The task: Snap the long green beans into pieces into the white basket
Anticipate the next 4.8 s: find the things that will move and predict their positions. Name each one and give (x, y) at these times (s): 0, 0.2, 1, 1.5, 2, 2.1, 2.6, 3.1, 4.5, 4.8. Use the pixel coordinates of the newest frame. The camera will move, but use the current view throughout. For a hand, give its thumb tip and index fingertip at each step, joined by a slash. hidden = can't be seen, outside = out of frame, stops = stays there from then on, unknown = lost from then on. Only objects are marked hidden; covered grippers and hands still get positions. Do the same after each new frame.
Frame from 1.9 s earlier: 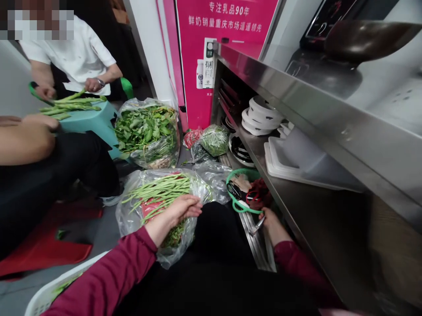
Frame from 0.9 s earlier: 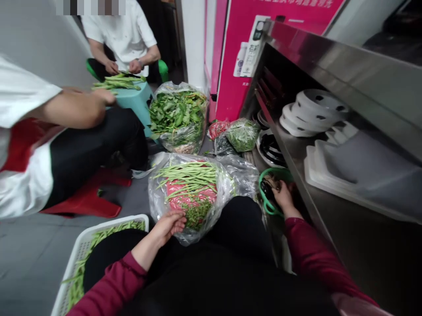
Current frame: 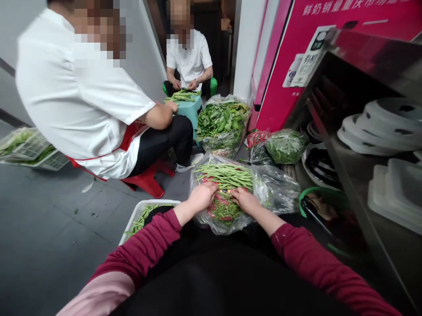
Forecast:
bunch of green beans: hidden hidden (244, 183) (234, 192) (249, 199) (245, 203) (251, 204) (233, 205) (248, 191) (244, 208)
left hand: (215, 193)/(218, 191) (211, 173)/(212, 166) (236, 205)/(234, 211) (228, 178)/(230, 183) (249, 194)/(243, 196) (243, 187)/(237, 193) (243, 194)/(238, 200) (223, 211)/(224, 211) (239, 203)/(239, 210) (243, 224)/(240, 230)
right hand: (235, 198)/(230, 193) (232, 191)/(231, 193) (238, 189)/(238, 193) (239, 199)/(236, 199) unknown

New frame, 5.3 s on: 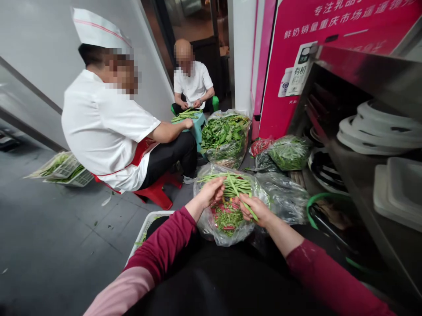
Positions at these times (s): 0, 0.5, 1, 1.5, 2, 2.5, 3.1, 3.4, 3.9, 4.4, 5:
bunch of green beans: (247, 207) (252, 207) (236, 206) (251, 203) (240, 205) (244, 201) (250, 200) (244, 205) (246, 204) (245, 212) (237, 195)
left hand: (225, 182)/(227, 180) (248, 219)/(247, 223) (232, 201)/(228, 209) (233, 184)/(231, 181) (235, 198)/(234, 202) (236, 204)/(232, 217) (234, 183)/(233, 187) (231, 182)/(230, 184) (243, 201)/(242, 205) (224, 205)/(227, 206) (220, 195)/(217, 198)

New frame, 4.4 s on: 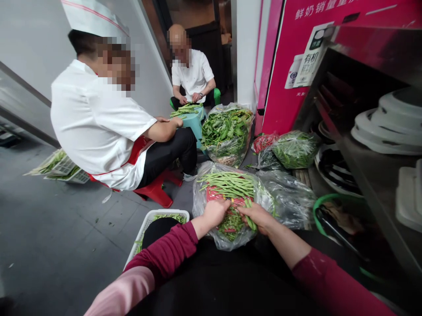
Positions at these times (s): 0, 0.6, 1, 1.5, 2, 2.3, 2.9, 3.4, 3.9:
bunch of green beans: (249, 218) (240, 198) (250, 189) (258, 199) (252, 209) (252, 208) (249, 215) (249, 213) (246, 228)
left hand: (226, 209)/(228, 209) (221, 199)/(219, 201) (233, 190)/(231, 191) (244, 209)/(245, 217) (233, 193)/(233, 201) (230, 177)/(226, 182) (231, 186)/(233, 190) (238, 196)/(238, 196) (226, 209)/(227, 208)
right hand: (235, 207)/(241, 210) (232, 201)/(232, 195) (245, 189)/(245, 187) (254, 185)/(257, 189) (245, 195)/(244, 199) (244, 193)/(246, 200) (238, 201)/(240, 205) (239, 201)/(238, 205) (236, 215)/(237, 218)

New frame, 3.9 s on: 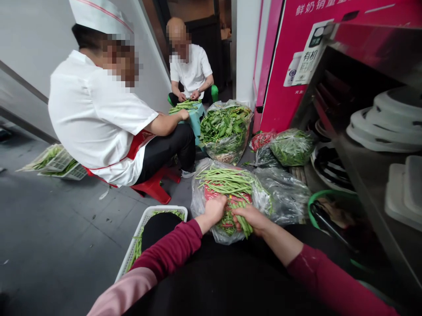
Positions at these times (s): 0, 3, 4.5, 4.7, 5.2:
bunch of green beans: (243, 223) (247, 219) (266, 195) (265, 195) (247, 211)
left hand: (223, 205)/(224, 205) (225, 187)/(224, 192) (236, 203)/(239, 201) (244, 205)/(246, 204) (232, 200)/(239, 194)
right hand: (233, 211)/(234, 213) (233, 207)/(234, 210) (255, 186)/(258, 186) (257, 185)/(261, 184) (237, 198)/(237, 201)

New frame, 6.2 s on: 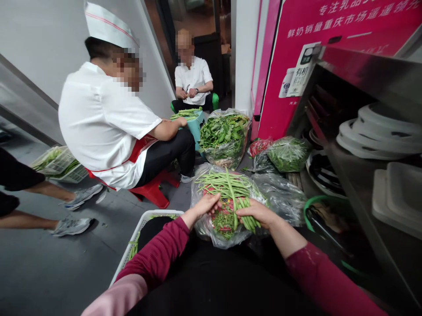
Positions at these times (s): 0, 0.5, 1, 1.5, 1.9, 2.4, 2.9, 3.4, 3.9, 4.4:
bunch of green beans: (247, 216) (244, 214) (240, 216) (245, 217) (242, 219) (250, 210) (167, 212) (142, 236) (144, 226) hidden
left hand: (223, 195)/(223, 207) (226, 179)/(223, 185) (236, 192)/(230, 201) (231, 189)/(226, 193) (233, 196)/(225, 200) (231, 203)/(227, 196) (173, 222)/(175, 200) (145, 233)/(147, 229) (152, 222)/(147, 223) (178, 209)/(181, 208)
right hand: (236, 214)/(234, 211) (235, 207)/(233, 204) (233, 200)/(230, 204) (234, 207)/(233, 209) (231, 210)/(229, 211) (238, 202)/(240, 200) (159, 211)/(166, 209) (134, 240)/(141, 220) (197, 202)/(203, 202) (235, 203)/(236, 199)

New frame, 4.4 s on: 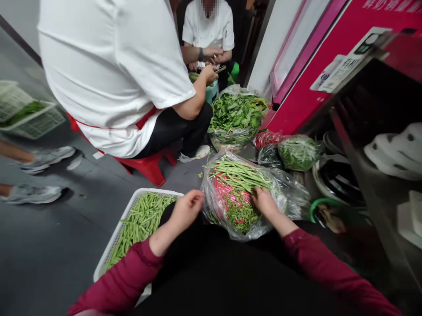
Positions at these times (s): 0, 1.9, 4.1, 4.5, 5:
small bunch of green beans: hidden hidden (296, 199) (307, 199) (260, 197)
left hand: (203, 200)/(204, 199) (253, 171)/(247, 176) (259, 217)/(252, 216) (239, 191)/(238, 189) (261, 195)/(255, 192)
right hand: (252, 195)/(252, 191) (251, 190)/(250, 196) (299, 192)/(289, 191) (302, 188)/(296, 190) (257, 199)/(254, 200)

